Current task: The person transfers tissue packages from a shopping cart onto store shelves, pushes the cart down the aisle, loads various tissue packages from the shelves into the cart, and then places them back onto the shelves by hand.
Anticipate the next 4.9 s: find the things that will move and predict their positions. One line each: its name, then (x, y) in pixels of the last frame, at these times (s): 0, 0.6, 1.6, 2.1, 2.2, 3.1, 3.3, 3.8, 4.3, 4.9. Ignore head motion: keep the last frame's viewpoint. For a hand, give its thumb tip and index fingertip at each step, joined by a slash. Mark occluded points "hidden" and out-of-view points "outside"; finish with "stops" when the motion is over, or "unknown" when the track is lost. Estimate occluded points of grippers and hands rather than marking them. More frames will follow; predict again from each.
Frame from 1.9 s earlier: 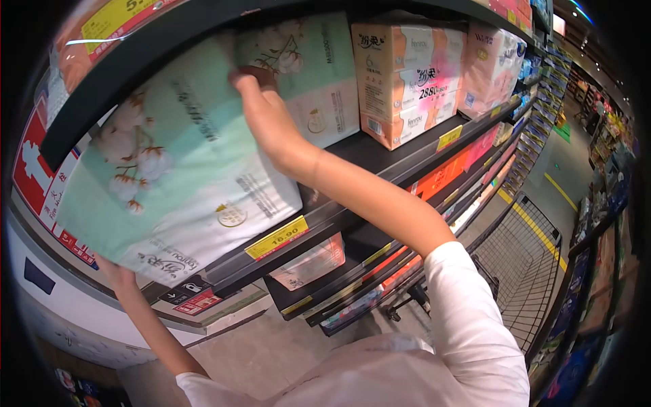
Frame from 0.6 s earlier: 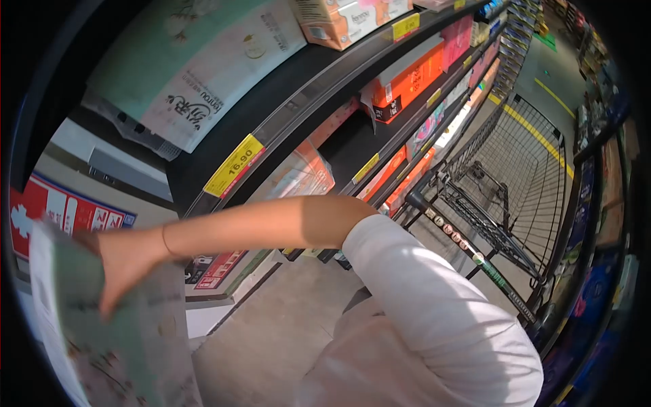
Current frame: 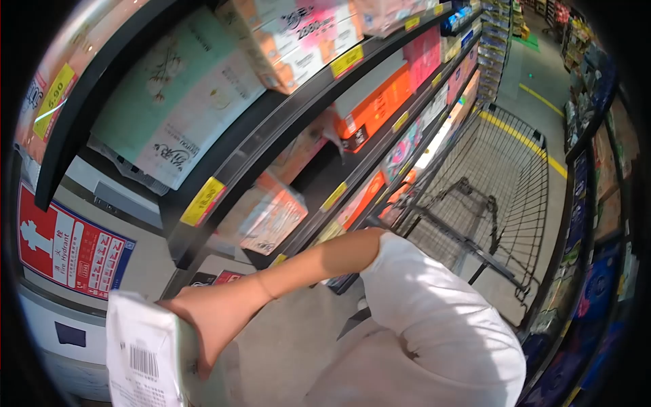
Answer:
green and white floral tissue pack: (153, 356) (473, 189) (481, 214) (471, 228) (466, 228) (466, 219) stops
orange tissue pack: (374, 107) (374, 107) (374, 107) (374, 107) (374, 107) (374, 107) (378, 109) (381, 105) (371, 150) (437, 187)
black wire shopping cart: (483, 198) (483, 198) (483, 198) (483, 198) (483, 198) (473, 186) (474, 185) (485, 190) stops
left hand: (165, 354)/(111, 316) (508, 275)/(536, 195) (488, 236)/(520, 211) (475, 236)/(477, 222) (470, 242)/(471, 227) (421, 272)/(425, 254) (408, 267)/(414, 253) (324, 209)/(331, 201) (297, 152)/(324, 148) (441, 151)/(445, 150)
right hand: (214, 376)/(159, 335) (533, 169)/(516, 168) (531, 199)/(515, 206) (485, 241)/(487, 241) (483, 239)/(483, 239) (395, 108)/(389, 115) (340, 116)/(341, 122) (341, 122)/(340, 129) (391, 202)/(400, 219) (524, 206)/(524, 219)

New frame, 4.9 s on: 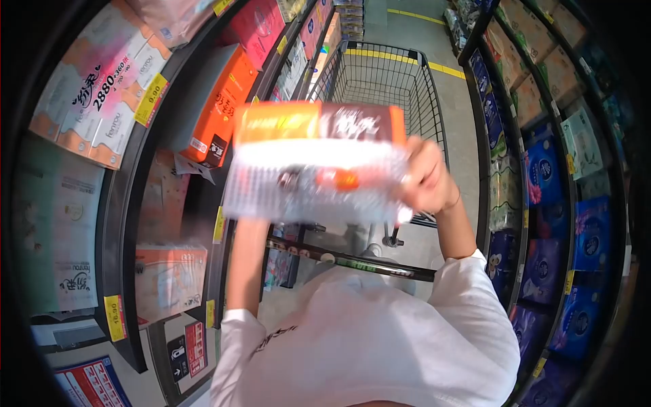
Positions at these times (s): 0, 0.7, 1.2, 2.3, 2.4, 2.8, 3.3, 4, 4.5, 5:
orange tissue pack: (317, 158) (391, 161) (406, 59) stops
pink and white Wider tissue multipack: (178, 15) (178, 15) (178, 15) (178, 15) (178, 15) (178, 15) (178, 15) outside (274, 25) (350, 13)
black wire shopping cart: (381, 132) (381, 132) (373, 128) (373, 69) (375, 64) (375, 48) (383, 28) stops
left hand: (279, 145)/(290, 136) (388, 152)/(374, 144) (340, 160)/(329, 143) (315, 96)/(301, 97) (318, 87)/(304, 88) (327, 63)/(316, 59) (249, 35)/(246, 37) (167, 9)/(155, 8) outside outside
right hand: (393, 197)/(402, 207) (412, 168)/(414, 176) (426, 179)/(427, 185) (416, 117)/(417, 121) (417, 108)/(418, 111) (419, 81)/(420, 85) outside/(328, 3) outside outside outside

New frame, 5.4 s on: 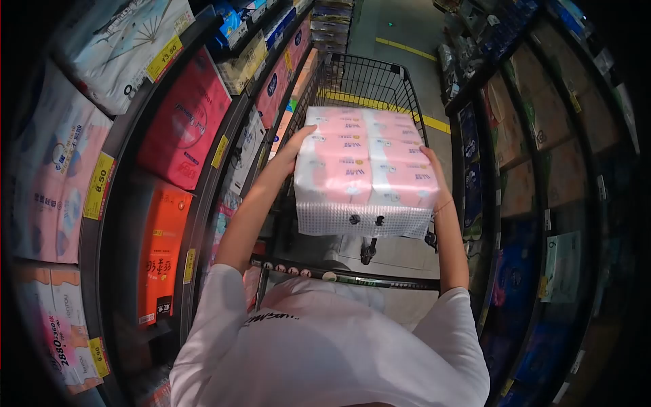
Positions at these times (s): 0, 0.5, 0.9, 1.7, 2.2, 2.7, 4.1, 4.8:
pink and white Wider tissue multipack: (366, 168) (336, 164) (349, 161) (333, 144) (330, 148) (339, 151) (357, 81) (357, 81)
black wire shopping cart: (366, 153) (366, 153) (366, 153) (366, 153) (366, 153) (366, 153) (362, 109) (371, 85)
left hand: (315, 130)/(324, 133) (300, 172)/(289, 164) (315, 174)/(301, 157) (314, 150)/(301, 131) (322, 146)/(312, 135) (333, 150)/(323, 136) (289, 152)/(287, 156) (334, 109)/(332, 106)
right hand: (420, 149)/(404, 150) (370, 162)/(380, 150) (386, 167)/(393, 155) (358, 103)/(352, 110) (348, 131)/(360, 130) (357, 129)/(366, 122) (374, 187)/(379, 195) (403, 119)/(409, 129)

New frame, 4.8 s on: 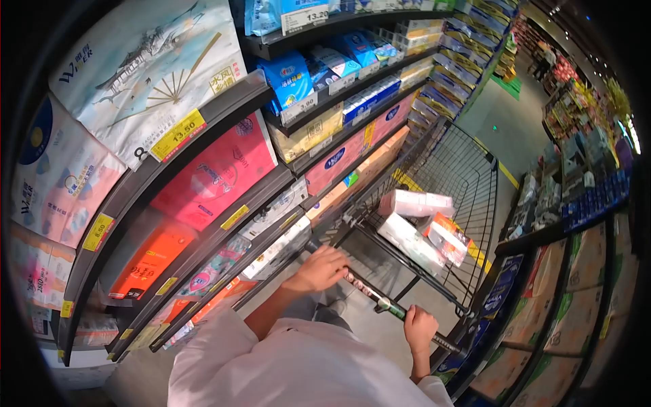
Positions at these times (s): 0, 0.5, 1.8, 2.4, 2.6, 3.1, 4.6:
yellow tissue pack: (307, 132) (310, 137) (323, 162) (413, 232) (413, 233) (474, 167) (474, 167)
black wire shopping cart: (427, 219) (433, 208) (433, 208) (433, 208) (433, 208) (435, 208) (460, 173)
left hand: (343, 269)/(345, 263) (288, 157)/(274, 139) (297, 170)/(296, 157) (397, 241)/(406, 224) (397, 249)/(400, 232) (336, 218)/(342, 215) (411, 169)/(407, 174)
right hand: (412, 306)/(411, 316) (369, 148)/(368, 142) (385, 140)/(366, 147) (434, 255)/(437, 260) (431, 255)/(434, 262) (428, 255)/(427, 252) (481, 215)/(473, 219)

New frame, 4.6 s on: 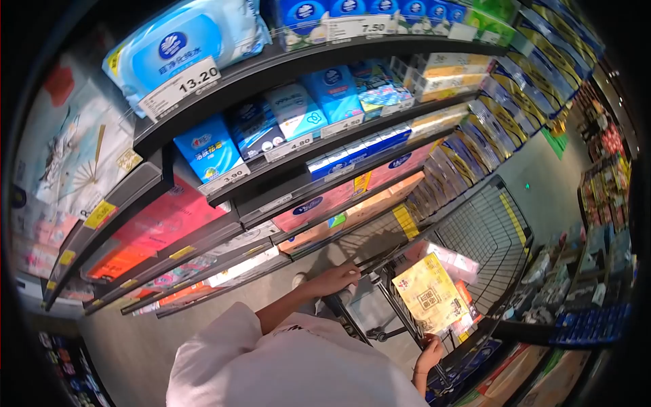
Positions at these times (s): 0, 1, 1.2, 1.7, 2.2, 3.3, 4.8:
small blue wipes pack: (334, 95) (334, 93) (333, 91) (427, 206) (457, 304) (473, 284) (473, 284)
long white and yellow pocket tissue pack: (453, 63) (453, 63) (453, 63) (453, 63) (453, 63) (453, 63) (447, 112)
black wire shopping cart: (448, 265) (463, 269) stops
left hand: (357, 274)/(358, 272) (329, 102)/(323, 91) (328, 106)/(314, 92) (419, 208)/(412, 183) (439, 298)/(445, 287) (439, 87)/(429, 67) (440, 119)/(426, 84)
right hand: (434, 338)/(425, 336) (334, 91)/(344, 87) (330, 93)/(354, 75) (426, 222)/(436, 201) (459, 304)/(471, 301) (492, 227)/(503, 215) (493, 69)/(487, 71)

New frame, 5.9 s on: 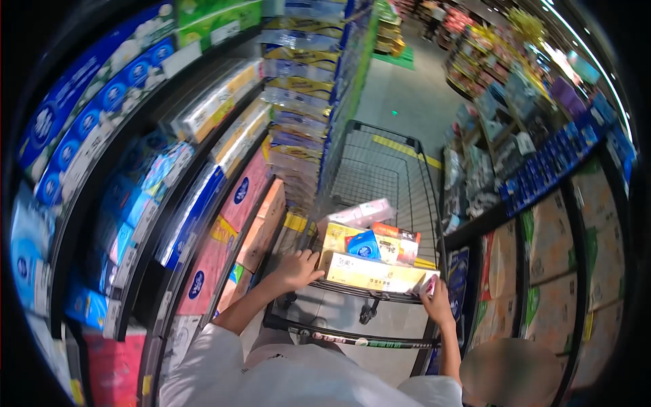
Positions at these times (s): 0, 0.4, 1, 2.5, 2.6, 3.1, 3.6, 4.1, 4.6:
small blue wipes pack: (363, 245) (363, 245) (363, 245) (341, 226) (343, 225) (350, 220) (245, 139) (109, 210) (121, 205)
long white and yellow pocket tissue pack: (381, 276) (371, 262) stops
black wire shopping cart: (376, 219) (376, 226) (358, 251) (357, 211) stops
left hand: (321, 275)/(316, 259) (320, 342)/(308, 332) (277, 367)/(270, 369) (329, 234)/(324, 228) (330, 234)/(327, 225) (337, 229)/(338, 210) (193, 189)/(171, 162) (105, 219)/(99, 211) (114, 213)/(109, 205)
right hand: (422, 293)/(433, 277) (380, 350)/(387, 342) (349, 387)/(356, 383) (347, 237)/(352, 231) (348, 237)/(351, 232) (340, 230)/(344, 219) (238, 165)/(239, 145) (112, 194)/(110, 180) (122, 189)/(120, 178)

